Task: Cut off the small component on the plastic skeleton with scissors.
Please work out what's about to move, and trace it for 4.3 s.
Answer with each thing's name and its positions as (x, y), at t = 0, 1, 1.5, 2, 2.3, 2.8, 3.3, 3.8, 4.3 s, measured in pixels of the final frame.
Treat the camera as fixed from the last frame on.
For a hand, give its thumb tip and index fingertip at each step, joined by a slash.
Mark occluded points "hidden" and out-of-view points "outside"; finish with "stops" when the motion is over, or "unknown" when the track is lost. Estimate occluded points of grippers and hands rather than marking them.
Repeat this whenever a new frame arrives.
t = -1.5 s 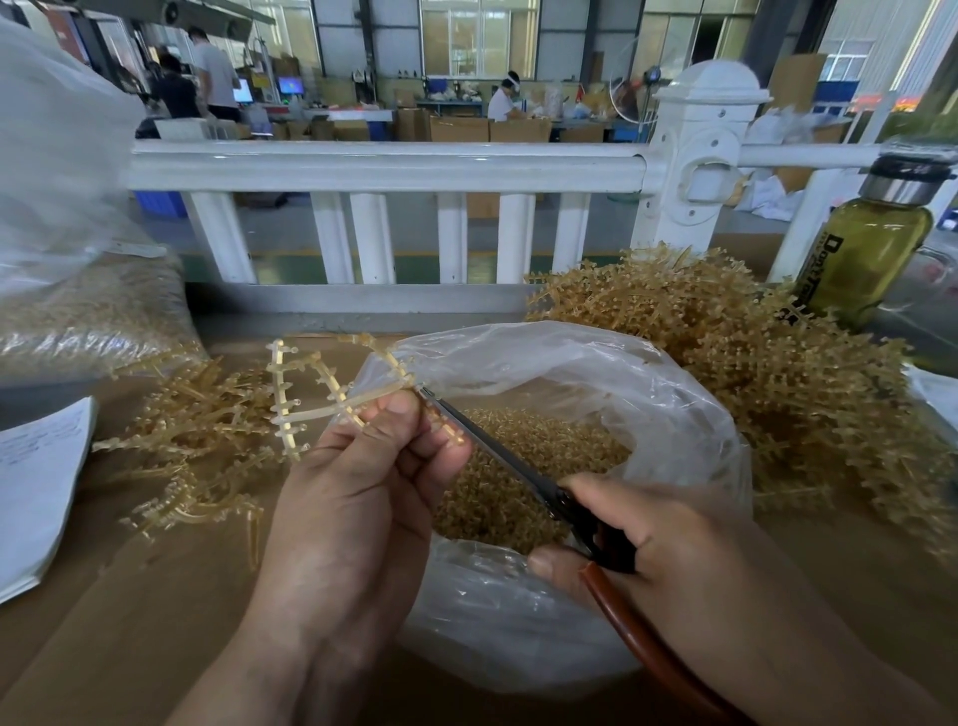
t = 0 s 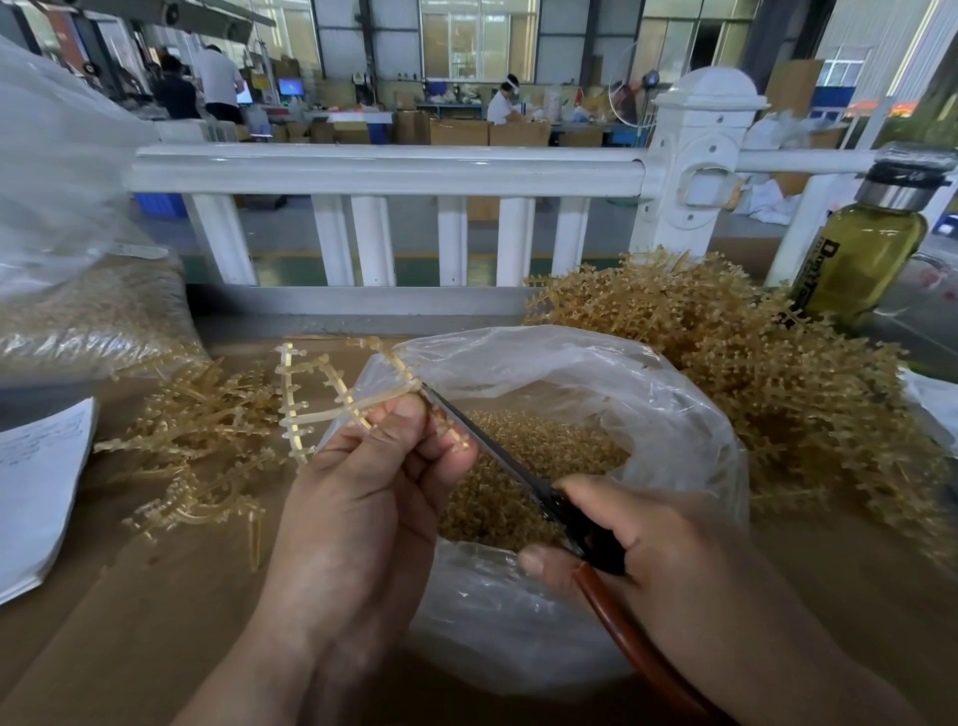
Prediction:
amber plastic skeleton frame: (352, 404) (367, 409) (369, 408) (370, 406) (364, 408) (371, 413) stops
left hand: (423, 400)/(429, 405) (435, 409)/(440, 412) (436, 406)/(446, 407) (442, 415)/(432, 411) (427, 399)/(432, 397) (433, 406)/(444, 407) (428, 405)/(443, 408) (427, 401)/(442, 408) (435, 406)/(447, 407)
right hand: (524, 557)/(568, 531) (530, 552)/(572, 536) (528, 556)/(566, 535) (528, 564)/(541, 507) (525, 568)/(544, 513) (521, 565)/(543, 515) (519, 563)/(539, 520) (521, 560)/(546, 526) (515, 562)/(535, 507)

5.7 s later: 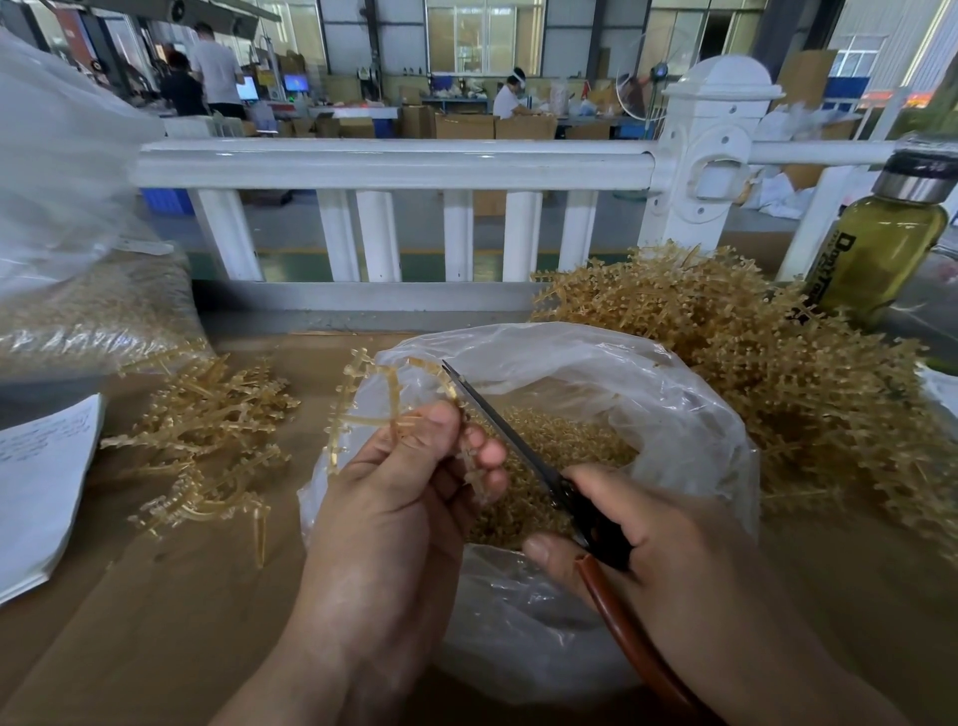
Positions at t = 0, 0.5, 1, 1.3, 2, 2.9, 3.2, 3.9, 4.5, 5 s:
amber plastic skeleton frame: (395, 416) (395, 418) (375, 411) (359, 414) (320, 389) (344, 394) (354, 397) stops
left hand: (455, 413)/(466, 417) (451, 414)/(465, 417) (447, 429)/(456, 393) (440, 406)/(429, 401) (417, 384)/(414, 379) (414, 390)/(412, 401) (428, 398)/(425, 405) stops
right hand: (530, 548)/(543, 496) (530, 552)/(543, 511) (535, 552)/(535, 501) (526, 570)/(527, 512) (523, 572)/(520, 495) (520, 592)/(521, 487) (520, 577)/(523, 480) (522, 582)/(540, 456) (532, 564)/(540, 496) (532, 558)/(542, 500)

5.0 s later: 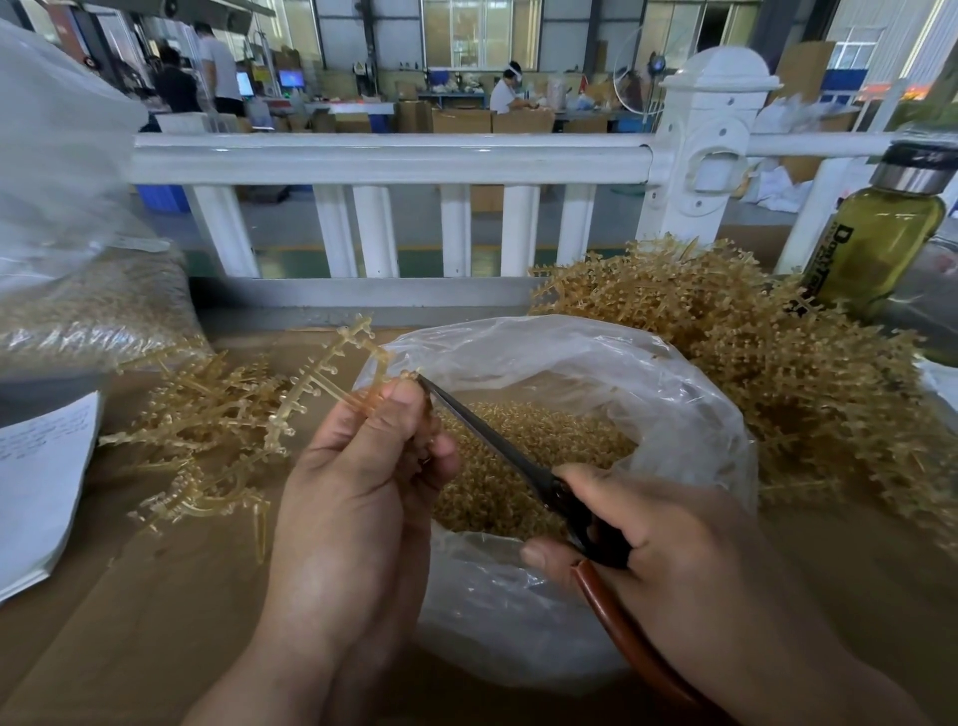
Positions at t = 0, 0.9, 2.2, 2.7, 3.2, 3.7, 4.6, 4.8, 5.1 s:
red-handled scissors: (570, 506) (568, 506) (574, 501) (628, 461) (637, 451) (667, 434) (560, 511) (566, 504) (569, 503)
amber plastic skeleton frame: (356, 395) (365, 399) (377, 401) (430, 408) (501, 410) (517, 414) (357, 334) (370, 333) (386, 331)
left hand: (420, 391)/(419, 404) (429, 397)/(428, 421) (446, 400)/(439, 424) (450, 403)/(485, 403) (512, 426)/(531, 448) (536, 454)/(516, 469) (379, 366)/(379, 368) (394, 373)/(394, 372) (414, 391)/(410, 371)
right hand: (531, 551)/(541, 494) (523, 562)/(538, 500) (526, 549)/(552, 520) (586, 492)/(568, 428) (553, 498)/(578, 426) (603, 470)/(612, 393) (528, 617)/(518, 481) (530, 612)/(516, 493) (535, 609)/(521, 500)

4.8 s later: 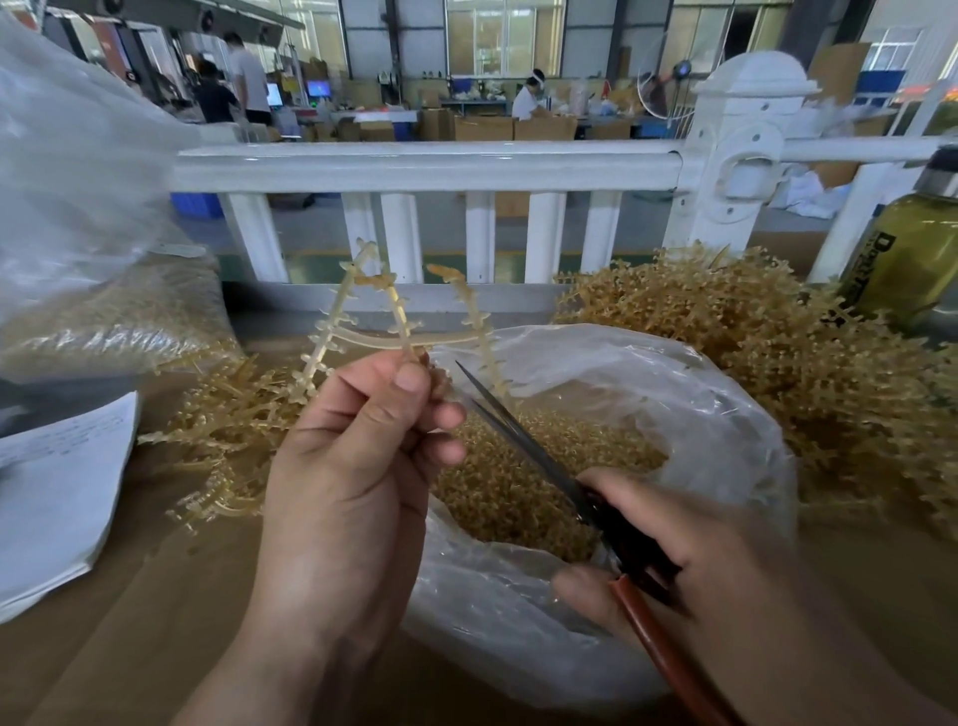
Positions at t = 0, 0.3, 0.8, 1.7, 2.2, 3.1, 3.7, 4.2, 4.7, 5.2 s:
amber plastic skeleton frame: (404, 340) (420, 338) (425, 339) (423, 347) (425, 354) (428, 364) (435, 369) (435, 371) stops
left hand: (427, 380)/(427, 379) (447, 399)/(443, 378) (448, 397)/(445, 379) (435, 395)/(441, 390) (426, 397)/(442, 400) (435, 385)/(450, 401) (437, 393)/(453, 410) stops
right hand: (566, 629)/(548, 505) (570, 626)/(554, 512) (562, 592)/(560, 492) (565, 601)/(563, 481) (564, 602)/(561, 507) (558, 592)/(559, 498) (553, 595)/(560, 495) (558, 599)/(561, 499) (562, 589)/(575, 495) (554, 579)/(573, 523)

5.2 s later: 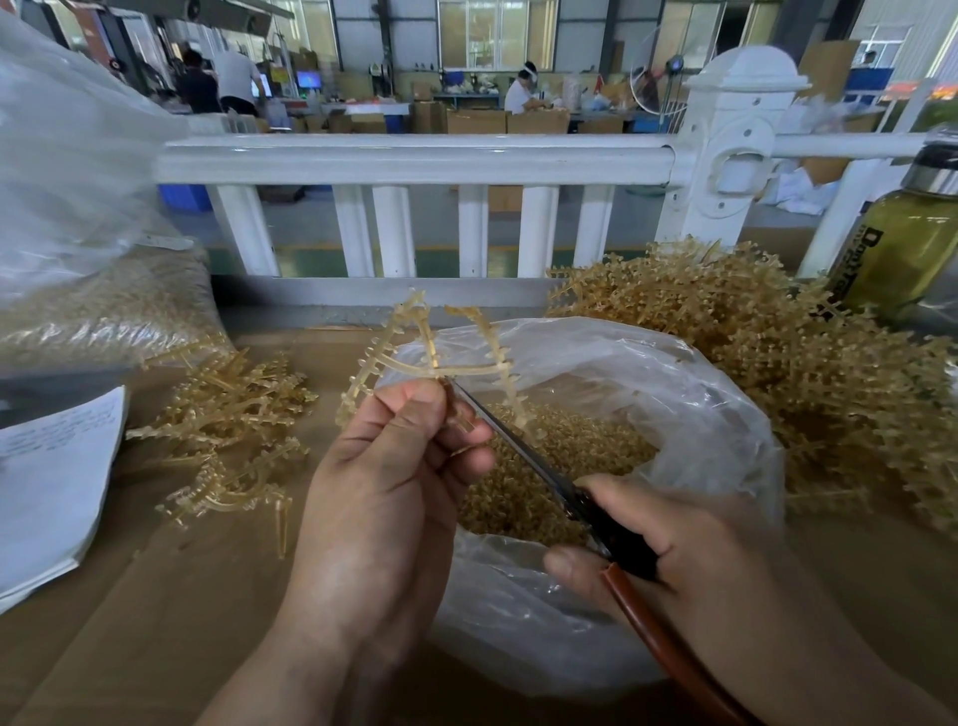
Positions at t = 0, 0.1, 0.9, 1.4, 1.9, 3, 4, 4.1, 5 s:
red-handled scissors: (590, 513) (591, 513) (594, 517) (595, 520) (596, 512) (603, 510) (601, 510) (602, 509) (617, 491)
amber plastic skeleton frame: (433, 370) (432, 369) (435, 371) (426, 368) (426, 371) (455, 389) (452, 392) (452, 392) (456, 366)
left hand: (439, 389)/(452, 401) (437, 389)/(449, 402) (440, 395)/(454, 406) (432, 383)/(440, 388) (435, 381)/(437, 383) (457, 393)/(466, 403) (458, 400)/(473, 398) (458, 400)/(473, 398) (362, 342)/(487, 365)
right hand: (549, 569)/(567, 514) (549, 573)/(563, 512) (556, 567)/(583, 523) (560, 579)/(565, 515) (547, 597)/(540, 517) (562, 562)/(561, 484) (561, 558)/(574, 507) (562, 559)/(574, 509) (592, 540)/(589, 500)

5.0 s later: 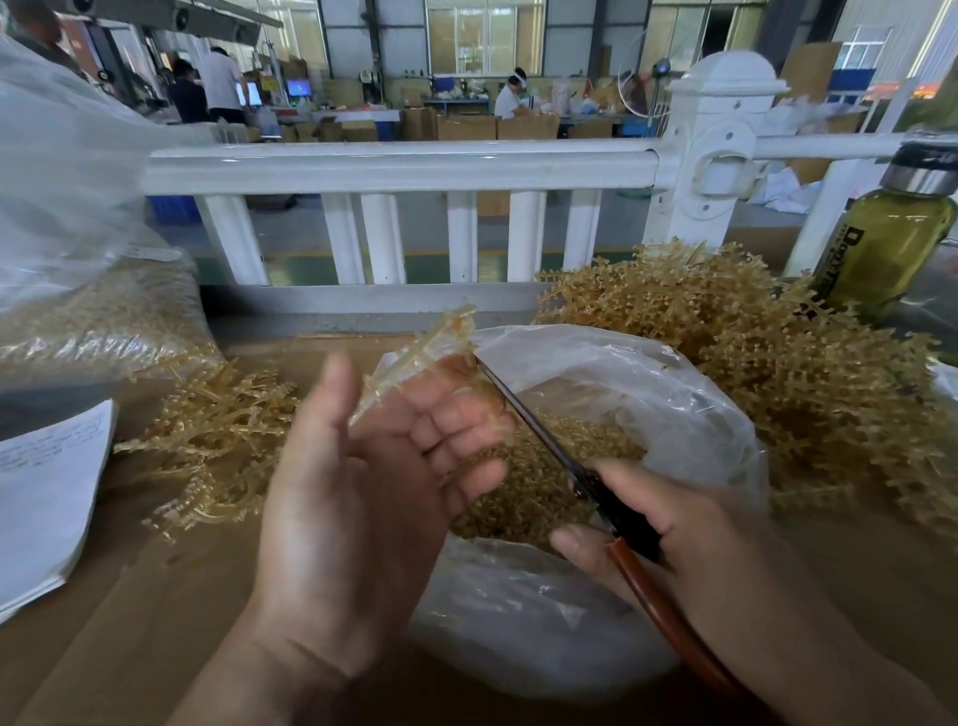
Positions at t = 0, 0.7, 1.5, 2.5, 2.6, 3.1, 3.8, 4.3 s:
red-handled scissors: (599, 494) (596, 504) (591, 503) (585, 510) (585, 508) (591, 502) stops
amber plastic skeleton frame: (437, 374) (465, 422) (442, 428) (454, 456) (456, 455) (459, 457) (465, 466) (464, 471)
left hand: (342, 353)/(469, 372) (441, 410)/(460, 398) (410, 391)/(420, 384) (419, 383)/(432, 406) (424, 385)/(435, 404) (441, 393)/(446, 408) (468, 400)/(454, 416) (453, 405)/(450, 424)
right hand: (572, 543)/(573, 503) (566, 551)/(582, 507) (567, 562)/(571, 493) (551, 581)/(552, 496) (553, 581)/(551, 493) (551, 585)/(547, 466) (564, 579)/(555, 466) (554, 575)/(558, 473)

